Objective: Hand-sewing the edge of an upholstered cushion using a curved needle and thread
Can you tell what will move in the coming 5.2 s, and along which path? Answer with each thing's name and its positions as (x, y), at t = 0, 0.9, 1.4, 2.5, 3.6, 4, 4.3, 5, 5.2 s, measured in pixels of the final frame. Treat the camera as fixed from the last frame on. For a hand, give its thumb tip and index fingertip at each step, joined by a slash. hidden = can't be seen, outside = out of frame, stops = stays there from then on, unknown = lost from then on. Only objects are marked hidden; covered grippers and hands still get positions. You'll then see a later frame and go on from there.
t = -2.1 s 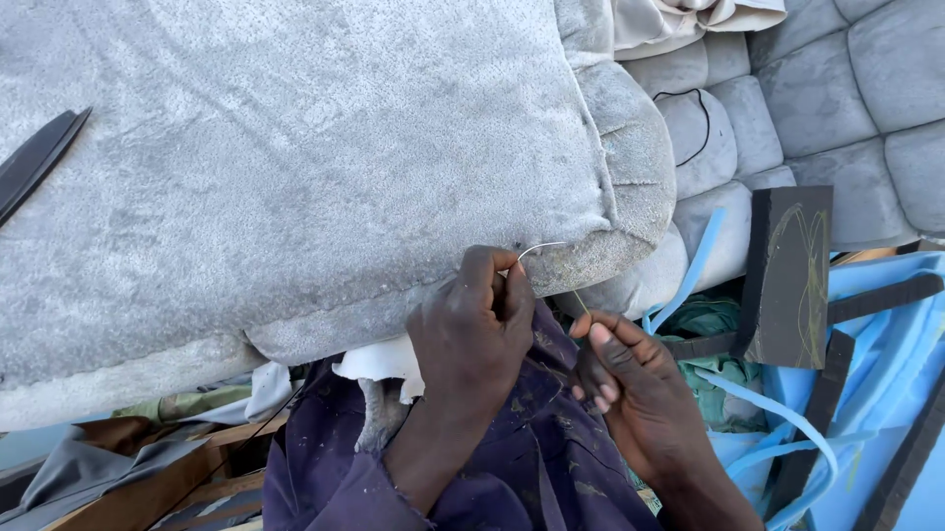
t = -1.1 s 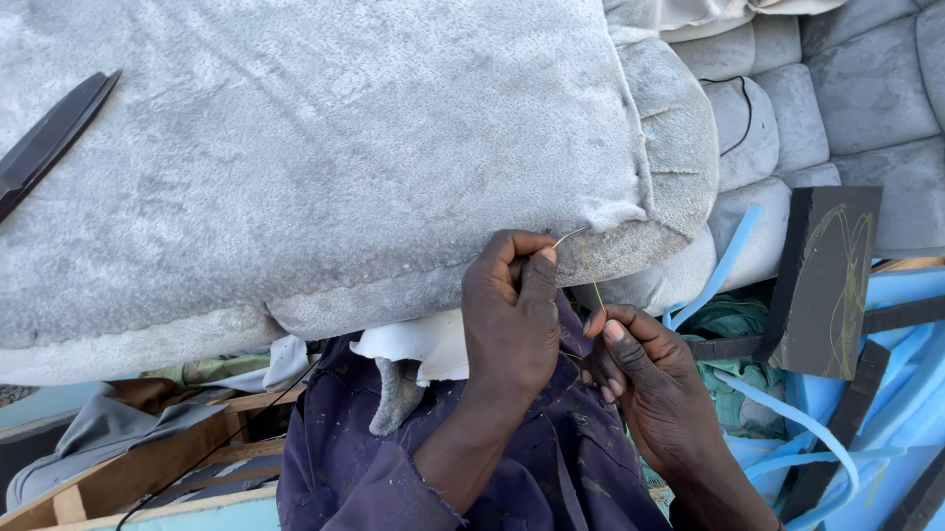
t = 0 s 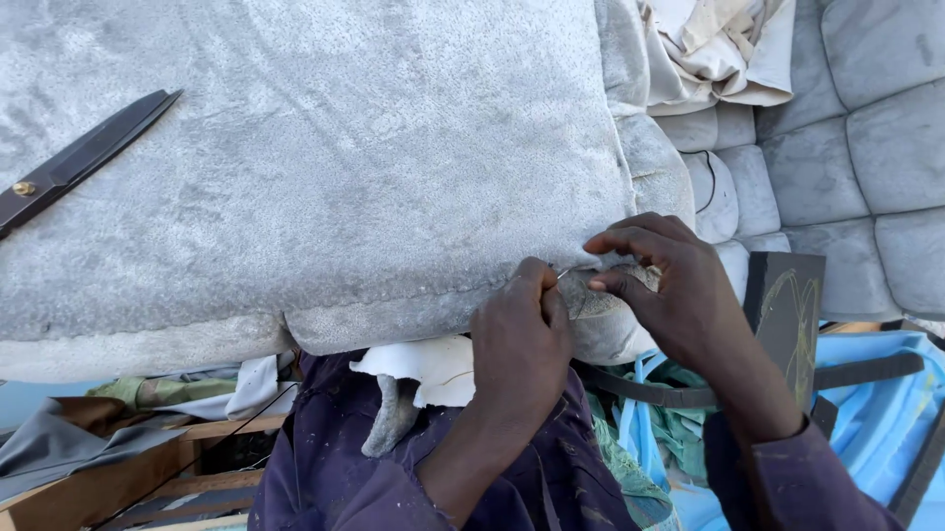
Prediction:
curved metal needle: (564, 273) (566, 273) (579, 268) (441, 390) (580, 292) (572, 274) (573, 276) (575, 313) (569, 282)
yellow sewing thread: (494, 343) (539, 300) (538, 298) (537, 330) (605, 327) (644, 282) (638, 283) (616, 306) (608, 325)
left hand: (550, 293)/(554, 298) (531, 263)/(536, 243) (532, 192)/(539, 153) (479, 392)/(500, 404) (557, 312)/(556, 297) (553, 295)/(548, 294) (567, 295)/(561, 297) (549, 328)/(566, 290) (547, 302)/(550, 296)
right hand: (592, 282)/(589, 249) (592, 269)/(591, 260) (604, 288)/(609, 291) (554, 364)/(526, 327) (707, 244)/(693, 266) (726, 226)/(682, 237) (712, 221)/(664, 235) (702, 266)/(664, 283) (680, 294)/(646, 308)

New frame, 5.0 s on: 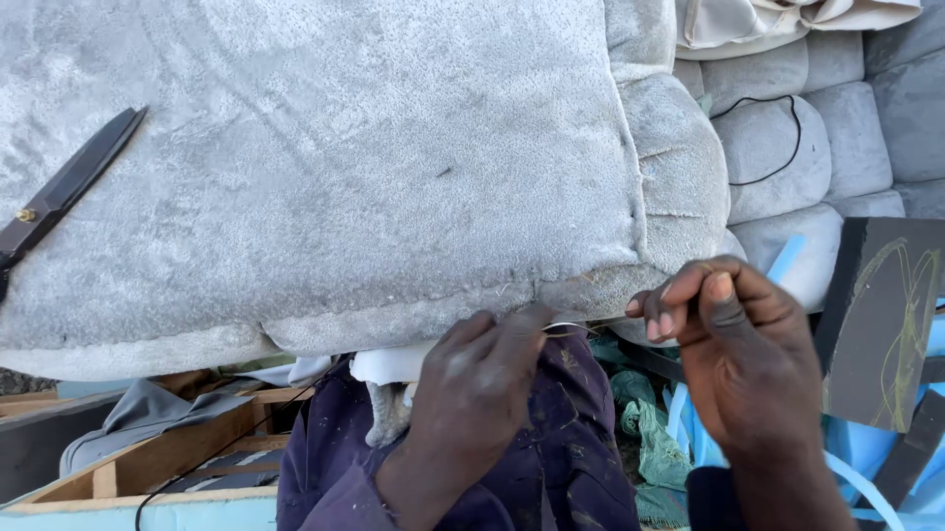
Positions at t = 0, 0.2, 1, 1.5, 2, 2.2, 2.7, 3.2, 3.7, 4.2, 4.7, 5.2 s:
curved metal needle: (564, 324) (555, 291) (560, 280) (563, 288) (590, 278) (600, 274) (623, 265) (619, 270) (532, 335) (437, 406) (557, 293) (559, 268)
yellow sewing thread: (608, 320) (600, 340) (580, 344) (588, 321) (518, 347) (495, 356) (644, 289) (601, 297) (557, 305) (526, 369) (587, 326) (573, 350)
left hand: (535, 340)/(554, 298) (529, 314)/(532, 307) (547, 298)/(554, 305) (568, 308)/(563, 284) (588, 304)/(585, 289) (603, 285)/(606, 274) (578, 286)/(584, 262) (598, 275)/(603, 251) (532, 364)/(569, 367) (406, 358)/(433, 352) (521, 310)/(548, 286) (534, 295)/(531, 298)
right hand: (715, 275)/(668, 294) (693, 305)/(651, 320) (664, 317)/(623, 328) (683, 320)/(639, 329) (689, 335)/(650, 340) (656, 337)/(629, 333) (664, 376)/(651, 361) (638, 287)/(668, 302) (613, 345)/(583, 347) (659, 295)/(628, 308) (734, 240)/(694, 262) (664, 349)/(620, 357)

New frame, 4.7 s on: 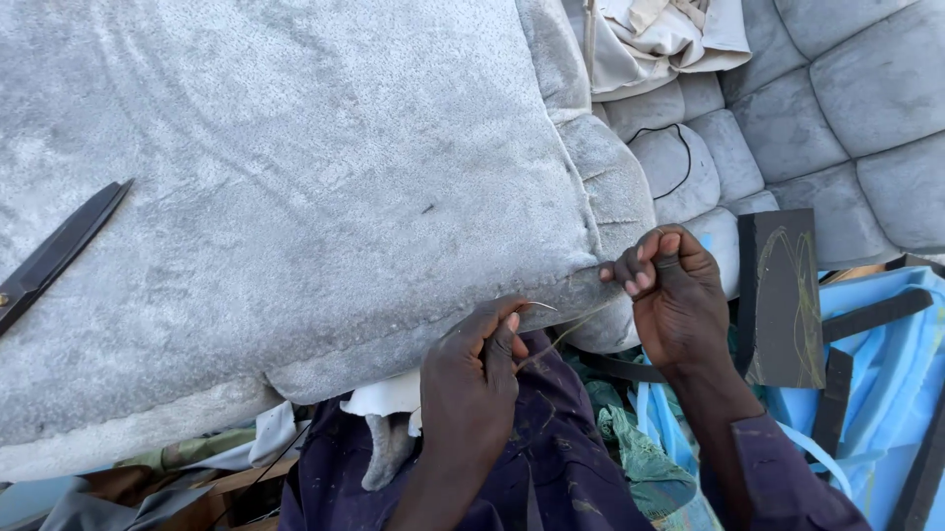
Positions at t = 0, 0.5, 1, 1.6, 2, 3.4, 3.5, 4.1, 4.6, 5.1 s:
curved metal needle: (539, 304) (535, 284) (541, 285) (553, 280) (547, 286) (554, 223) (554, 219) hidden hidden (548, 289)
yellow sewing thread: (569, 329) (561, 351) (626, 320) (575, 345) (574, 350) hidden hidden (581, 348) (557, 366) (539, 341)
left hand: (512, 324)/(530, 300) (517, 312)/(516, 314) (529, 312)/(532, 310) (544, 296)/(549, 295) (543, 305)/(539, 310) (563, 289)/(567, 265) (577, 271)/(577, 244) (618, 231)/(638, 218) (458, 394)/(484, 394) (519, 312)/(520, 305)
right hand: (669, 240)/(643, 262) (637, 333)/(603, 348) (636, 333)/(601, 349) (636, 329)/(601, 341) (641, 324)/(603, 340) (632, 321)/(600, 333) (628, 321)/(597, 332) (584, 370)/(579, 346) (660, 271)/(637, 287) (650, 259)/(635, 278)

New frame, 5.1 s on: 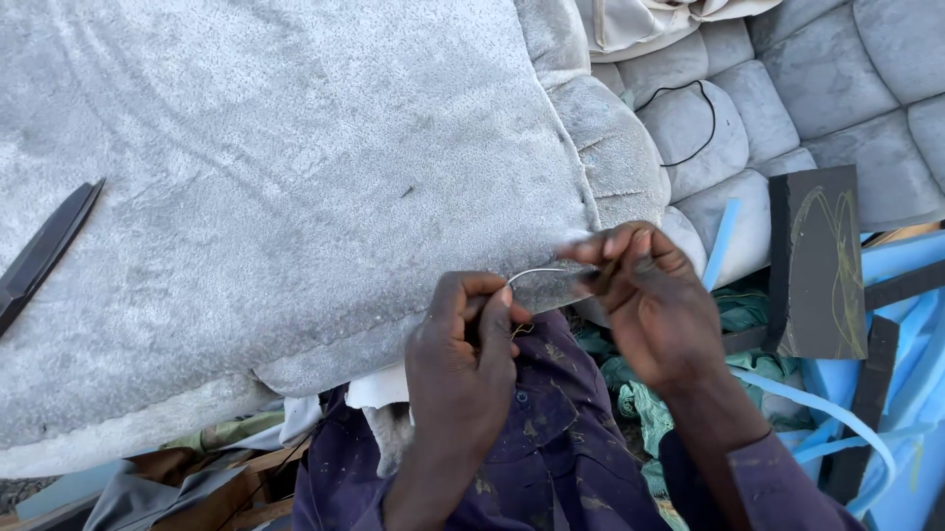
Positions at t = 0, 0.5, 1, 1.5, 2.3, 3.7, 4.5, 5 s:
curved metal needle: (534, 270) (557, 261) (561, 237) (569, 252) (543, 265) hidden (608, 247) (626, 239)
yellow sewing thread: (529, 326) (605, 292) (648, 250) (616, 290) (653, 270) hidden hidden (603, 256)
left hand: (503, 297)/(506, 289) (537, 283)/(533, 283) (550, 267)/(552, 282) (552, 330)/(566, 249) (534, 293)/(534, 296) (574, 280)/(568, 261) (595, 245)/(587, 252) (583, 237)/(625, 201)
right hand: (648, 231)/(632, 252) (691, 222)/(654, 238) (670, 213)/(624, 229) (681, 222)/(636, 240) (667, 277)/(636, 298) (599, 367)/(581, 348) (615, 251)/(636, 268) (648, 257)/(705, 283)

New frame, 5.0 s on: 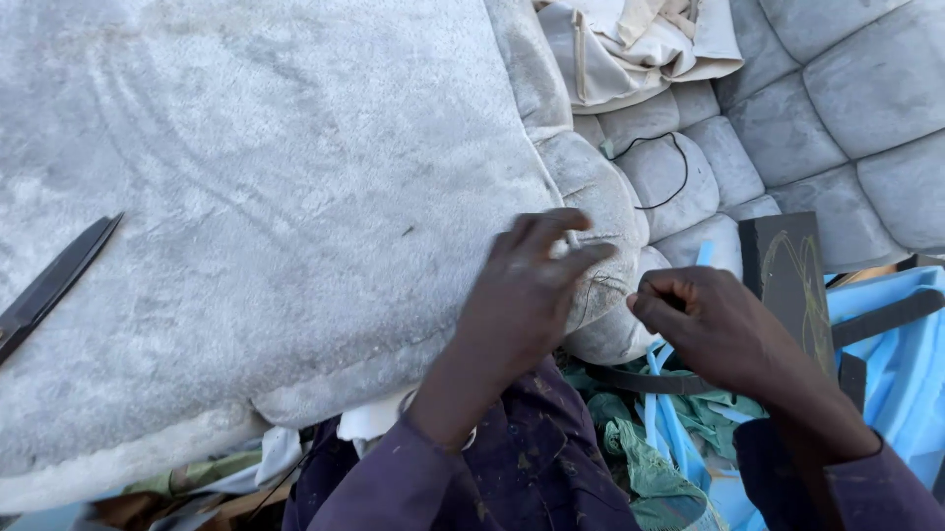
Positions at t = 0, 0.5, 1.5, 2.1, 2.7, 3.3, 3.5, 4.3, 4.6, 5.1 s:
curved metal needle: (608, 285) (708, 277) (550, 144) (328, 371) (531, 296) (527, 292) (529, 293) (550, 288) (541, 295) (555, 280)
yellow sewing thread: (588, 299) (656, 282) (549, 271) (522, 398) (557, 335) (576, 353) (574, 357) (611, 341) (566, 342) (590, 349)
left hand: (568, 282)/(606, 251) (653, 268)/(679, 225) (553, 171)/(597, 173) (366, 408)/(413, 415) (508, 321)/(513, 318) (514, 326)/(514, 330) (517, 327)/(518, 331) (544, 297)/(551, 298) (526, 319)/(529, 308) (541, 297)/(551, 295)
right hand: (628, 301)/(680, 327) (736, 309)/(778, 363) (605, 302)/(601, 282) (615, 323)/(584, 308) (606, 284)/(577, 298) (647, 300)/(617, 318) (635, 314)/(604, 329) (627, 316)/(600, 327) (623, 327)/(594, 337) (622, 324)/(596, 334)

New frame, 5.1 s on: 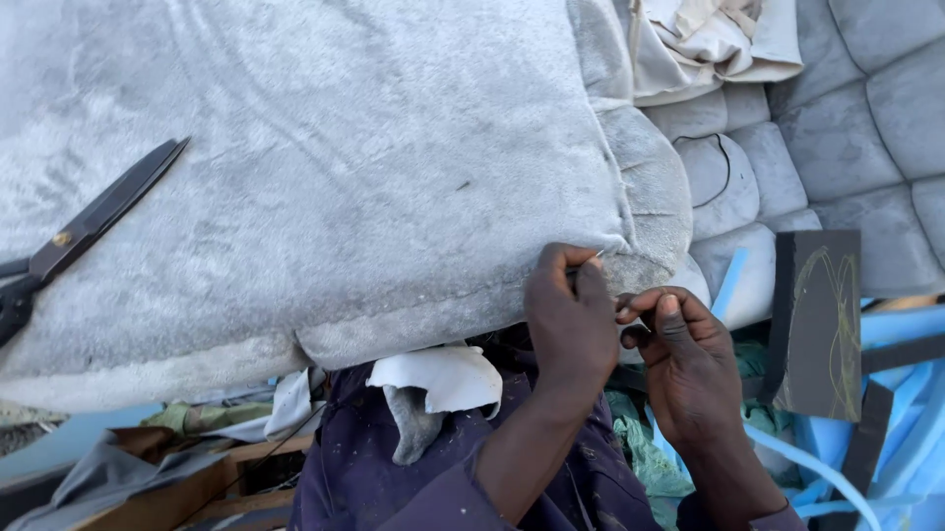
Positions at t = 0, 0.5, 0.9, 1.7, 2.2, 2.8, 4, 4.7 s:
curved metal needle: (604, 251) (606, 259) (596, 255) (625, 247) hidden hidden (599, 268) (603, 271)
yellow sewing thread: (632, 323) hidden hidden hidden hidden (591, 307) (632, 319) (630, 325)
left hand: (587, 266)/(597, 265) (604, 270)/(600, 260) (583, 286)/(576, 273) (605, 238)/(609, 224) (667, 289)/(691, 282) (496, 336)/(523, 327) (587, 285)/(592, 288) (600, 303)/(589, 293)
right hand: (669, 301)/(639, 310) (666, 303)/(644, 293) (640, 365)/(628, 333) (634, 254)/(646, 240) (755, 295)/(712, 330) (713, 268)/(687, 291) (735, 281)/(704, 301) (724, 301)/(692, 321)

